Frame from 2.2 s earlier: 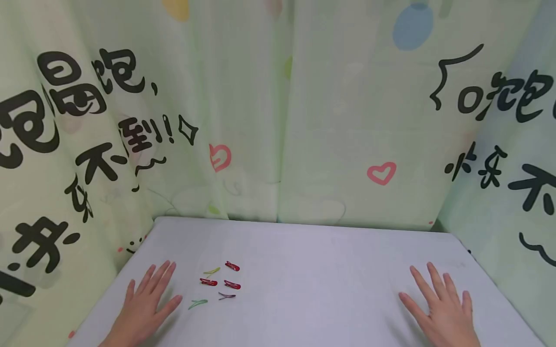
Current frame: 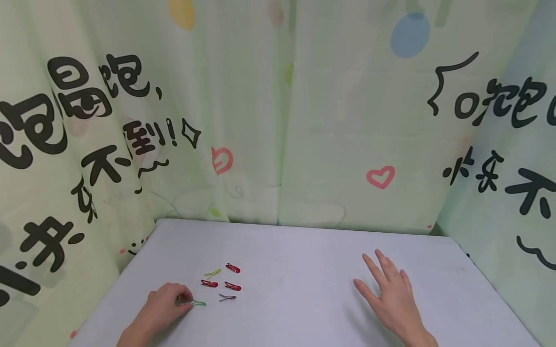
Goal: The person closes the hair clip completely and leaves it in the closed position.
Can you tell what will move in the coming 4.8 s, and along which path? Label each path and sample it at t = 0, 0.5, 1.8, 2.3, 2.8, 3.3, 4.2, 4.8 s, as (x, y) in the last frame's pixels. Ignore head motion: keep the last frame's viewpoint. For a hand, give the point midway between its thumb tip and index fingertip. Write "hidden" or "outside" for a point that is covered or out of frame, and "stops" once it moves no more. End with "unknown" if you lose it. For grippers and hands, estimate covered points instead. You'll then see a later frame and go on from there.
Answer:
green snap hair clip: (198, 304) (196, 300) (228, 281) (254, 279) (268, 281) (283, 282) (294, 292) (295, 299)
left hand: (203, 301) (202, 296) (239, 278) (255, 277) (269, 275) (282, 277) (296, 284) (296, 293)
right hand: (365, 266) (365, 266) (353, 263) (346, 263) (339, 266) (323, 275) (307, 290) (308, 297)

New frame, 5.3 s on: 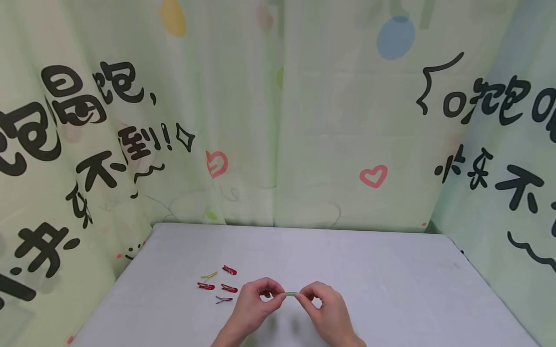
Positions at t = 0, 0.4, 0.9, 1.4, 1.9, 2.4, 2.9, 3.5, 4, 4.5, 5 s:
green snap hair clip: (291, 294) (293, 294) (296, 291) (304, 283) (313, 276) (318, 269) (320, 267) (324, 270) (327, 275) stops
red snap hair clip: (206, 286) (206, 286) (206, 286) (206, 286) (206, 286) (206, 286) (206, 286) (206, 286) (207, 287) (208, 283) (217, 274)
left hand: (292, 290) (292, 288) (286, 287) (271, 282) (246, 277) (222, 272) (212, 275) (209, 279) (211, 283) (211, 279) (219, 270)
right hand: (304, 293) (304, 293) (308, 290) (317, 283) (325, 275) (330, 270) (332, 267) (336, 268) (339, 273) (341, 274) (341, 268)

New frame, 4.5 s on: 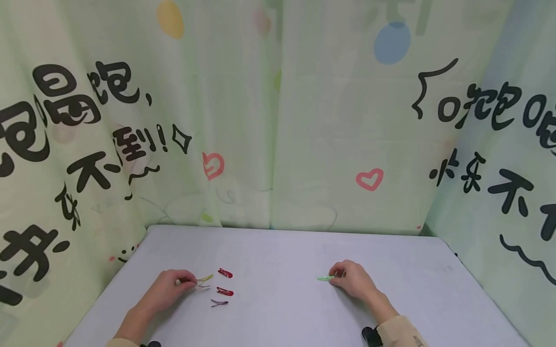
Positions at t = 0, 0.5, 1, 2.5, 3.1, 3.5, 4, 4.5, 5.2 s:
red snap hair clip: (202, 286) (212, 277) (235, 275) (285, 287) (284, 287) (285, 286) (286, 288) (289, 288) (308, 274)
left hand: (206, 282) (214, 273) (237, 272) (285, 281) (288, 282) (288, 283) (287, 283) (289, 284) (257, 270)
right hand: (337, 277) (338, 271) (336, 267) (298, 285) (299, 285) (299, 285) (299, 287) (297, 287) (318, 274)

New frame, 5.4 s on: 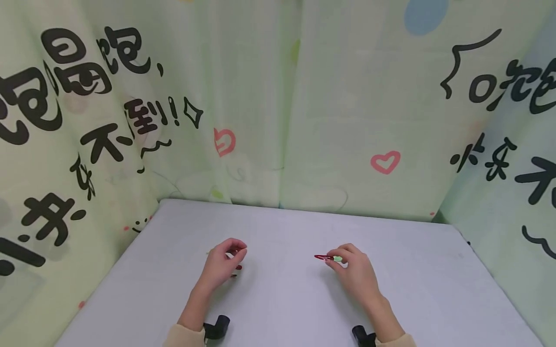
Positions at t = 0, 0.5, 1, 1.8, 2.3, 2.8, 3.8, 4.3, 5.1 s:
red snap hair clip: (324, 257) (334, 261) (333, 267) (340, 270) stops
yellow snap hair clip: (215, 254) (215, 254) (215, 254) (216, 254) (220, 245) (237, 243) (279, 259) (291, 265) (293, 266)
left hand: (254, 248) (227, 246) (218, 245) (218, 254) (222, 244) (239, 244) (279, 256) (291, 261) (297, 263)
right hand: (333, 258) (343, 261) (342, 264) (351, 262) (355, 256) (351, 248) (320, 251) (306, 260) (305, 265)

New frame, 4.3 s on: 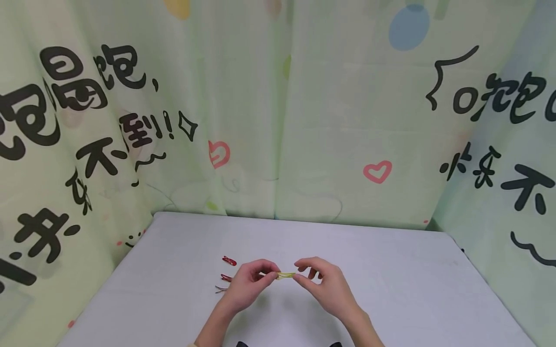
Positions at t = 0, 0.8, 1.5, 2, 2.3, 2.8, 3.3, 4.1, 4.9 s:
yellow snap hair clip: (286, 275) (288, 276) (288, 276) (291, 276) (293, 276) (300, 276) (315, 274) (330, 278) (332, 285)
left hand: (287, 271) (292, 273) (291, 272) (292, 270) (292, 271) (281, 270) (255, 268) (228, 271) (228, 283)
right hand: (301, 269) (301, 275) (300, 274) (300, 276) (302, 275) (311, 275) (326, 273) (340, 277) (342, 282)

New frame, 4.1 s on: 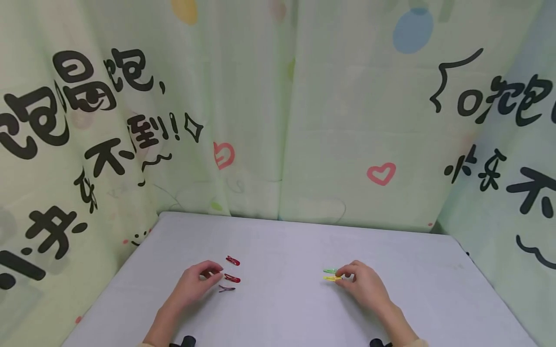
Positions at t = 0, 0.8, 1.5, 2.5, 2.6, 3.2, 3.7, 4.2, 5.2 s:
dark red snap hair clip: (227, 289) (226, 289) (230, 281) (267, 270) (271, 271) (285, 276) (286, 281) (288, 277) (290, 279)
left hand: (231, 270) (231, 283) (232, 277) (269, 267) (272, 267) (286, 271) (289, 273) (293, 273) (293, 274)
right hand: (342, 278) (344, 283) (349, 276) (324, 267) (319, 267) (302, 270) (299, 278) stops

